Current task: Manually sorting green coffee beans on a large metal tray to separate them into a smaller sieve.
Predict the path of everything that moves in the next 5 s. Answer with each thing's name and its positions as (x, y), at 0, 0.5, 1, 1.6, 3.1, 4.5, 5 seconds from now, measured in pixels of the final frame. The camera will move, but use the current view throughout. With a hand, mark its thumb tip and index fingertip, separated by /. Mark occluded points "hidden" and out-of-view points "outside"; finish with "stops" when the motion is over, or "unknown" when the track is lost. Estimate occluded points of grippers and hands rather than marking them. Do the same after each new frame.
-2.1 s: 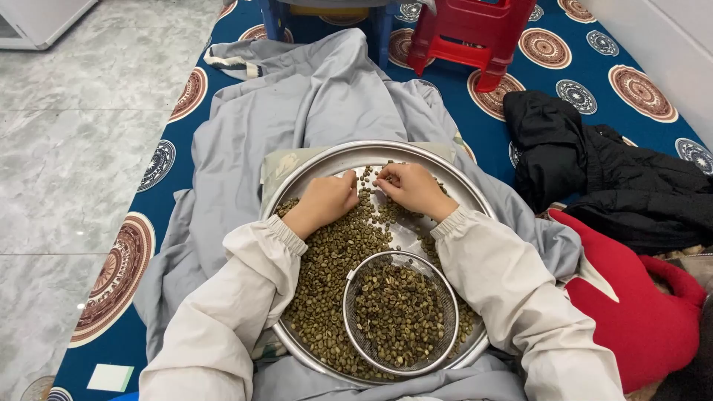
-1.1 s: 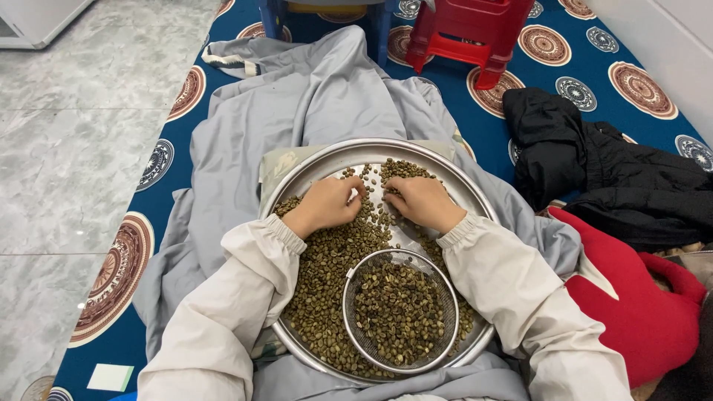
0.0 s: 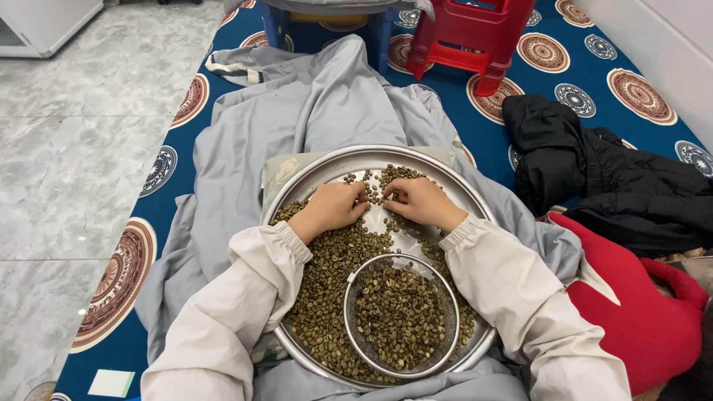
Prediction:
green coffee beans: (374, 194) (373, 193) (371, 190) (376, 195) (384, 216) (396, 212) (396, 211)
left hand: (365, 206)/(358, 199) (360, 198)/(355, 194) (351, 185)/(348, 182) (367, 211)/(367, 207) (379, 227)/(378, 224) (378, 218)/(379, 216) (378, 216)/(377, 214)
right hand: (389, 203)/(389, 198) (391, 199)/(389, 198) (412, 180)/(408, 176) (393, 199)/(391, 198) (392, 226)/(394, 223) (420, 201)/(416, 207) (418, 220)/(411, 215)

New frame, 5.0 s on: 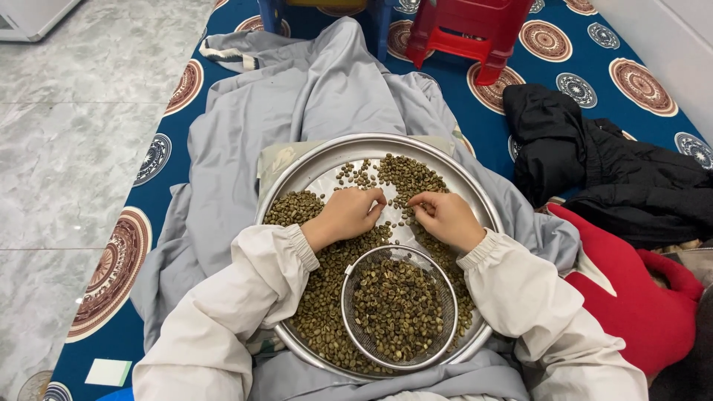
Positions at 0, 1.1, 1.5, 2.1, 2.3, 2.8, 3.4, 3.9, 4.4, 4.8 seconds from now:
green coffee beans: (398, 203) (390, 192) (388, 184) (376, 187) (375, 186) (378, 183) (373, 186) (374, 189) stops
left hand: (378, 208)/(378, 206) (377, 205)/(377, 201) (374, 202)/(374, 196) (365, 197)/(364, 187) (366, 194)/(366, 184) (361, 189)/(361, 186) stops
right hand: (419, 212)/(412, 207) (399, 182)/(397, 188) (408, 168)/(397, 170) (388, 188)/(392, 173) (384, 187)/(378, 182) (400, 183)/(396, 180) (385, 189)/(379, 186) (389, 196)/(386, 195) (397, 198)/(392, 195) (399, 201)/(395, 196)

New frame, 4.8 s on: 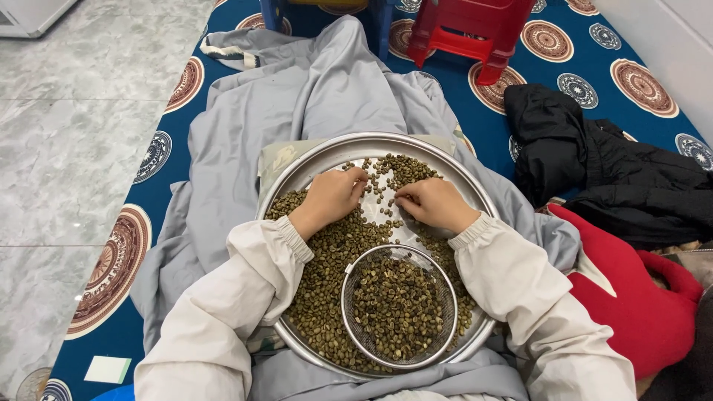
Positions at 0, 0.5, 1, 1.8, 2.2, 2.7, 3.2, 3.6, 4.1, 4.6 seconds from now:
green coffee beans: (381, 188) (387, 180) (379, 183) (381, 178) (381, 180) (382, 180) (393, 176) (395, 178) (398, 169) (390, 174)
left hand: (360, 184)/(361, 181) (361, 183)/(361, 181) (360, 185)/(360, 181) (360, 186)/(361, 182) (359, 186)/(360, 182) (361, 186)/(361, 183) (385, 182)/(386, 181) (386, 182)/(384, 183) (393, 178)/(387, 176) (366, 153)/(369, 159)
right hand: (401, 199)/(397, 194) (422, 162)/(418, 167) (397, 183)/(390, 182) (404, 174)/(399, 172) (402, 178)/(394, 175) (401, 180)/(396, 177) (407, 176)/(398, 175) (404, 184)/(407, 183) (405, 166)/(404, 169) (408, 175)/(402, 177)

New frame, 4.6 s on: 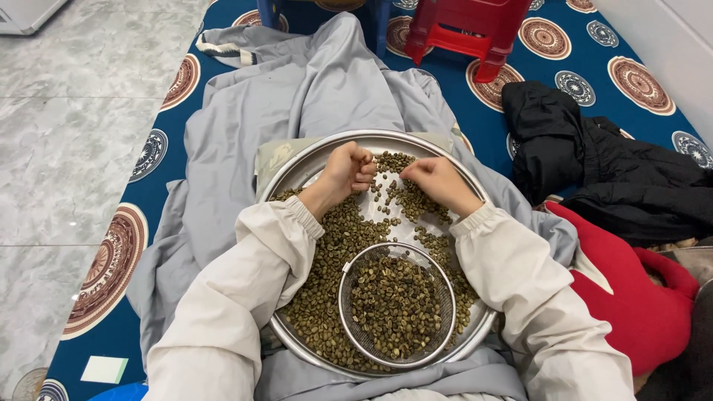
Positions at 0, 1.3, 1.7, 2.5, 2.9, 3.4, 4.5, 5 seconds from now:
green coffee beans: (389, 173) (389, 184) (386, 182) (371, 173) (369, 173) (370, 173) (367, 174) (373, 176)
left hand: (365, 152)/(368, 158) (381, 192)/(380, 187) (381, 186)/(377, 184) (343, 148)/(353, 154) (343, 162)/(361, 160) (340, 152)/(359, 151) (340, 160)/(356, 157) (356, 191)/(356, 190)
right hand: (407, 174)/(401, 176) (396, 192)/(396, 190) (397, 186)/(396, 185) (392, 158)/(386, 161) (385, 165)/(382, 162) (387, 169)/(386, 170) (380, 170)/(379, 168) (393, 156)/(388, 161)

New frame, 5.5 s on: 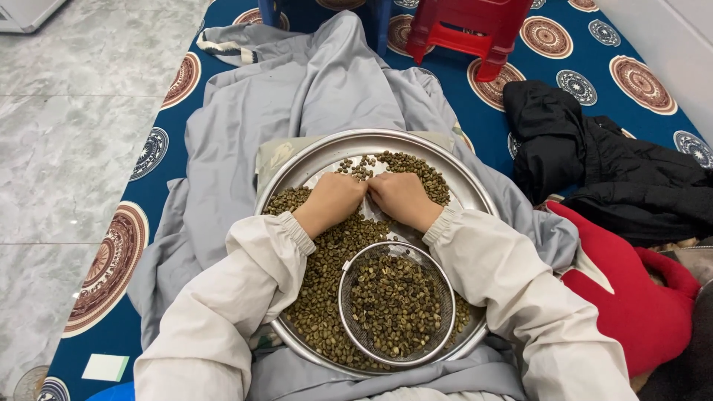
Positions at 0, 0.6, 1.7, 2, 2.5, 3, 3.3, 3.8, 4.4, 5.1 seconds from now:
left hand: (356, 190)/(355, 191) (346, 162)/(341, 163) (343, 172)/(347, 176) (343, 168)/(348, 173) (340, 163)/(346, 164) (340, 163)/(346, 164) (341, 163)/(346, 164) (336, 160)/(343, 160) (342, 164)/(342, 166) (342, 188)/(343, 187)
right hand: (374, 189)/(372, 188) (396, 160)/(393, 163) (397, 184)/(398, 186) (407, 152)/(416, 161) (385, 172)/(383, 170) (387, 162)/(381, 160) (380, 166)/(380, 160) (381, 181)/(378, 178) (386, 158)/(388, 164) (382, 158)/(374, 157)

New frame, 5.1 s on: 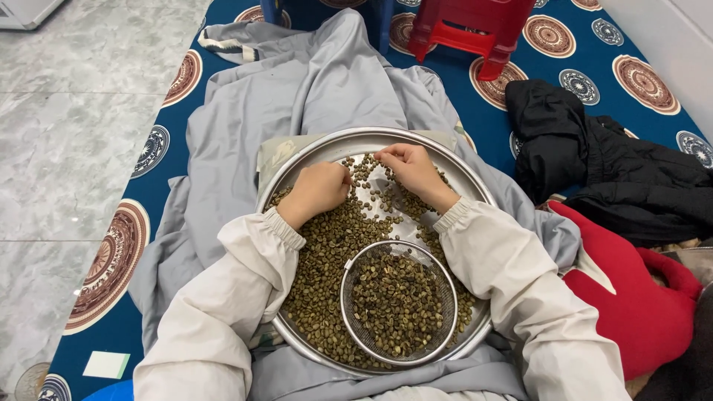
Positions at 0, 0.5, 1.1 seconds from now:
left hand: (343, 187)/(344, 186) (343, 194)/(345, 195) (340, 150)/(337, 156)

